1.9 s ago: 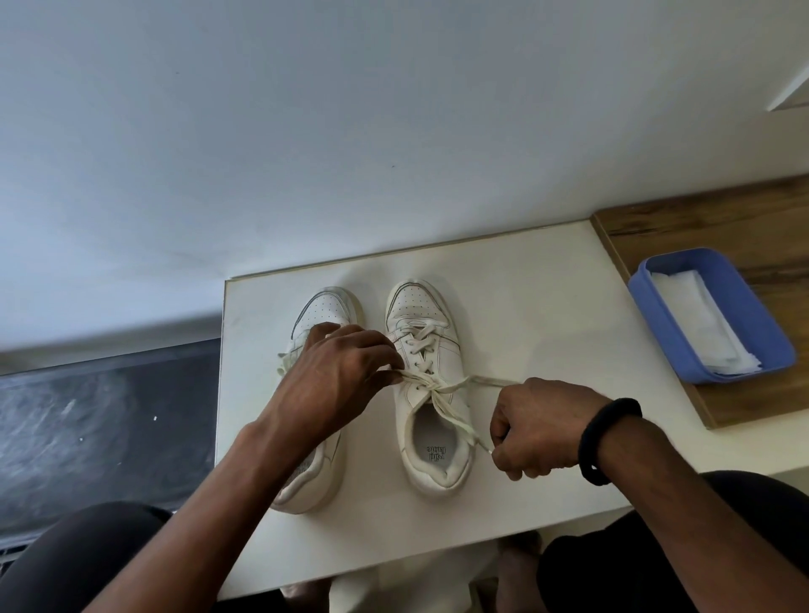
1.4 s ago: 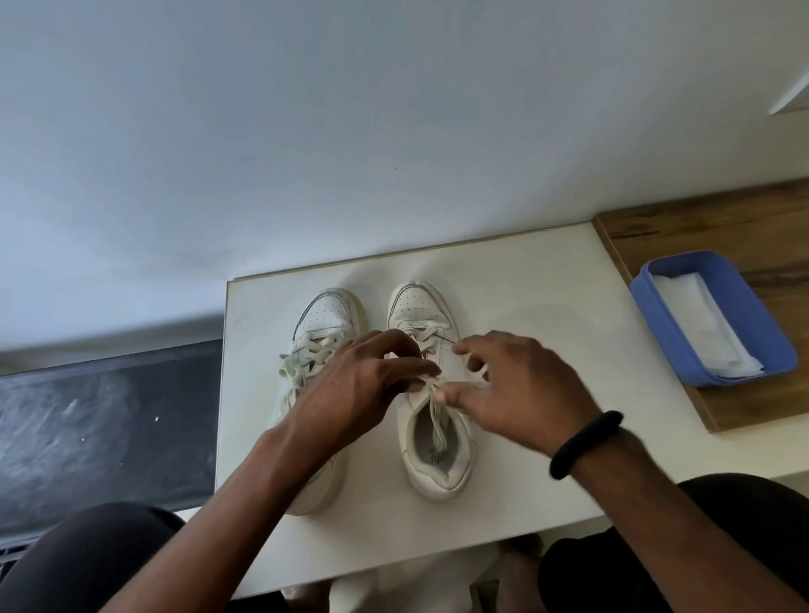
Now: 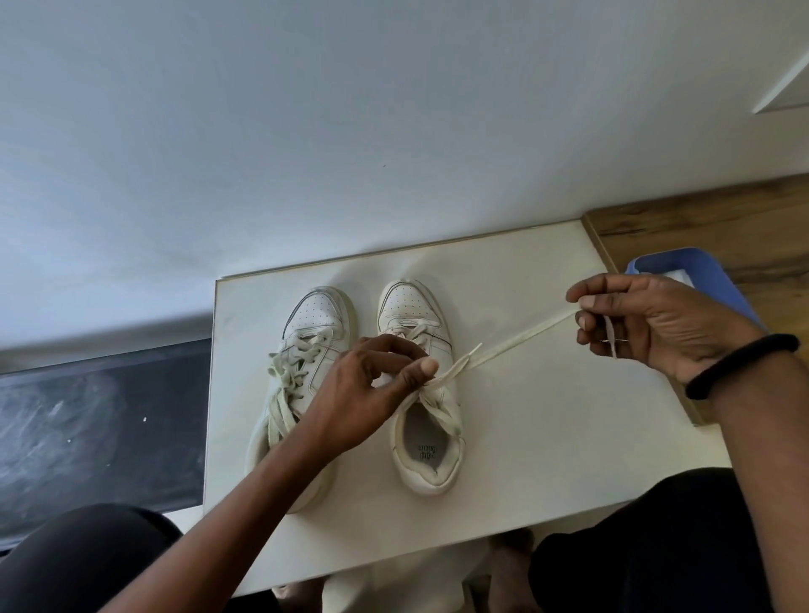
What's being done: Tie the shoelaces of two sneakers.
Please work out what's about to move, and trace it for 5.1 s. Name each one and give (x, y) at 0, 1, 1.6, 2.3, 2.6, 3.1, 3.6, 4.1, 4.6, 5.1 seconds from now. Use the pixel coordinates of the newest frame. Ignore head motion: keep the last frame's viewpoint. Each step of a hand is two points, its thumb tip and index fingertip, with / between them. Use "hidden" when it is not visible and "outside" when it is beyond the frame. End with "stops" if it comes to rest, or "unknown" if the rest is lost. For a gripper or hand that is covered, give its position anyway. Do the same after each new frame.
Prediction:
white shoelace: (445, 377) (430, 382) (423, 380) (419, 381) (420, 381) (416, 378) (420, 382) (417, 384) stops
left hand: (432, 365)/(431, 383) (415, 382)/(427, 365) (416, 379)/(418, 367) (403, 375)/(417, 368) (404, 377)/(417, 370) (407, 376)/(414, 372) (406, 377)/(421, 370) (411, 380)/(417, 375) (395, 376)/(414, 371) (402, 378)/(408, 365)
right hand: (583, 303)/(564, 299) (476, 343)/(458, 353) (427, 368)/(433, 370) (418, 363)/(432, 367) (419, 370)/(432, 377) (414, 367)/(433, 375) (427, 379)/(435, 390) (407, 378)/(426, 375) (402, 379)/(421, 370) (413, 382)/(412, 370)

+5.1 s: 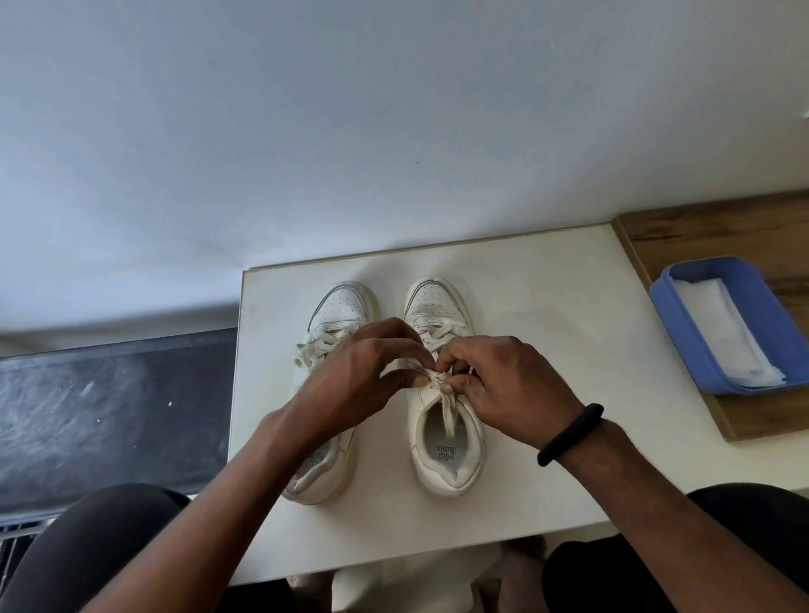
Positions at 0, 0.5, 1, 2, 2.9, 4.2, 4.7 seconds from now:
left hand: (427, 376)/(433, 363) (422, 367)/(420, 344) (420, 354)/(420, 352) (419, 367)/(425, 367) (423, 363)/(426, 360) (423, 366)/(429, 368) (418, 349)/(417, 357)
right hand: (439, 381)/(437, 369) (432, 375)/(446, 372) (439, 376)/(441, 372) (436, 374)/(447, 371) (438, 375)/(446, 371) (441, 377)/(441, 373) (452, 395)/(443, 369)

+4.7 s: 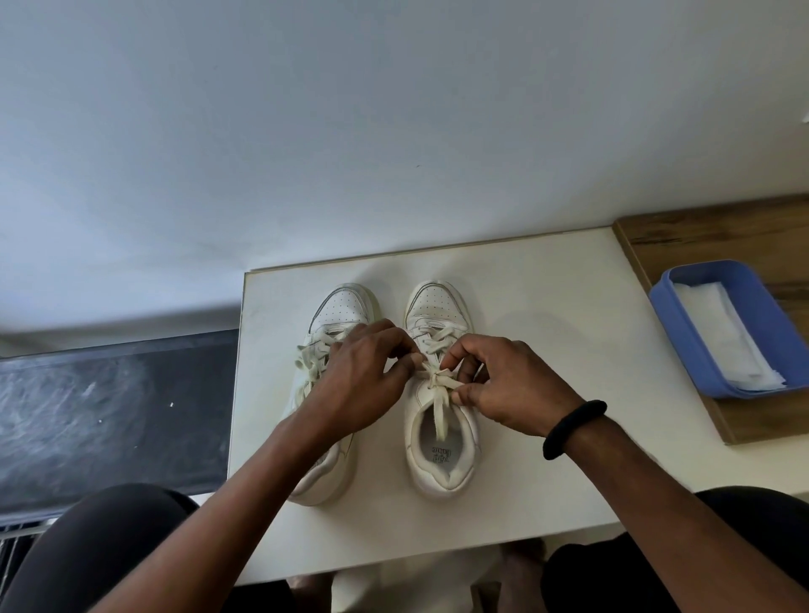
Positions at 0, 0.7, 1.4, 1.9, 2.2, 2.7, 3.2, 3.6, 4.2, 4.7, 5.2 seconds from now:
white sneaker: (440, 387) (420, 377) (430, 369) stops
white shoelace: (437, 378) (416, 366) (425, 355) (426, 356) (427, 354) (428, 354) (430, 355) (431, 357) stops
left hand: (418, 351)/(417, 359) (401, 332)/(394, 330) (395, 337)/(389, 339) (384, 334)/(381, 338) (361, 324)/(359, 329) (349, 324)/(346, 325) (402, 353)/(420, 312) (421, 356)/(419, 353) (413, 357)/(409, 354) (397, 352)/(393, 349) (416, 359)/(422, 355)
right hand: (452, 398)/(443, 371) (392, 403)/(434, 333) (449, 397)/(459, 345) (446, 387)/(491, 359) (443, 391)/(493, 351) (450, 394)/(478, 411) (443, 394)/(483, 408) (409, 372)/(431, 325) (458, 364)/(461, 360) (518, 347)/(480, 338) (446, 371)/(438, 356)

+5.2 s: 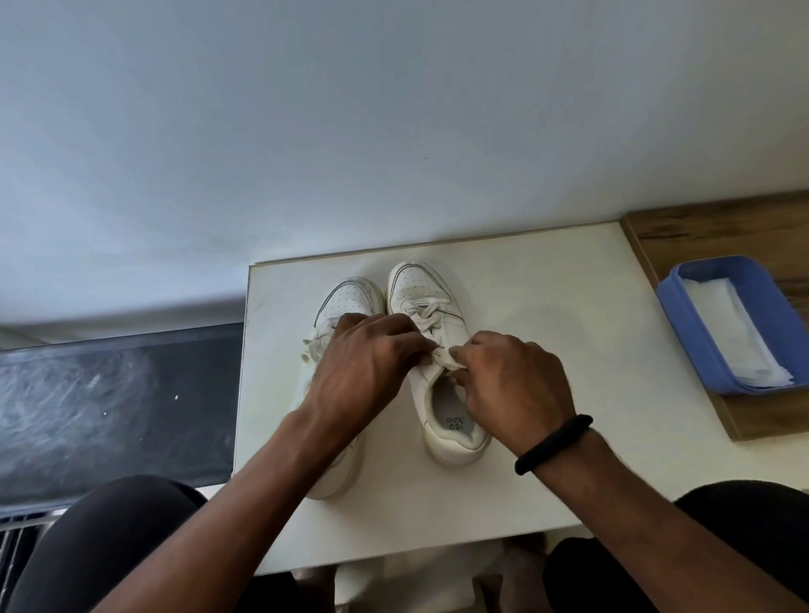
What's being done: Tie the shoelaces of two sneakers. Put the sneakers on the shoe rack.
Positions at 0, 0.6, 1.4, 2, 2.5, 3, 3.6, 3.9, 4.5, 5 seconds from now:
white sneaker: (334, 388) (334, 388) (363, 381) (364, 380) (367, 377) (357, 297) hidden hidden hidden hidden
white sneaker: (439, 361) (439, 361) (434, 368) (434, 373) (436, 368) (454, 274) hidden hidden hidden outside
left hand: (423, 354)/(429, 350) (394, 328)/(399, 324) (344, 406)/(324, 368) (356, 407)/(322, 353) (355, 409)/(336, 350) (334, 357)/(310, 287) unknown
right hand: (454, 365)/(446, 351) (493, 360)/(469, 342) (458, 384)/(461, 319) (464, 382)/(464, 321) (454, 377)/(459, 316) (466, 305)/(479, 223) unknown

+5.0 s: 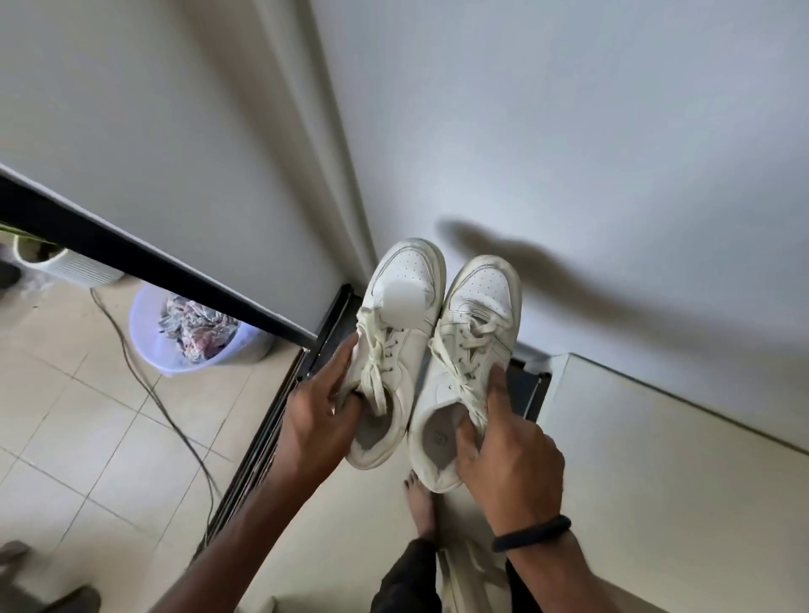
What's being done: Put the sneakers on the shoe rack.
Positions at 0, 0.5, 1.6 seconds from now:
white sneaker: (392, 351) (394, 359) (402, 368)
white sneaker: (465, 369) (437, 376) (437, 381)
left hand: (351, 403)/(362, 331) (365, 383)/(373, 346) (375, 389)/(384, 360)
right hand: (456, 443)/(492, 384) (430, 405)/(459, 373) (434, 402)/(456, 378)

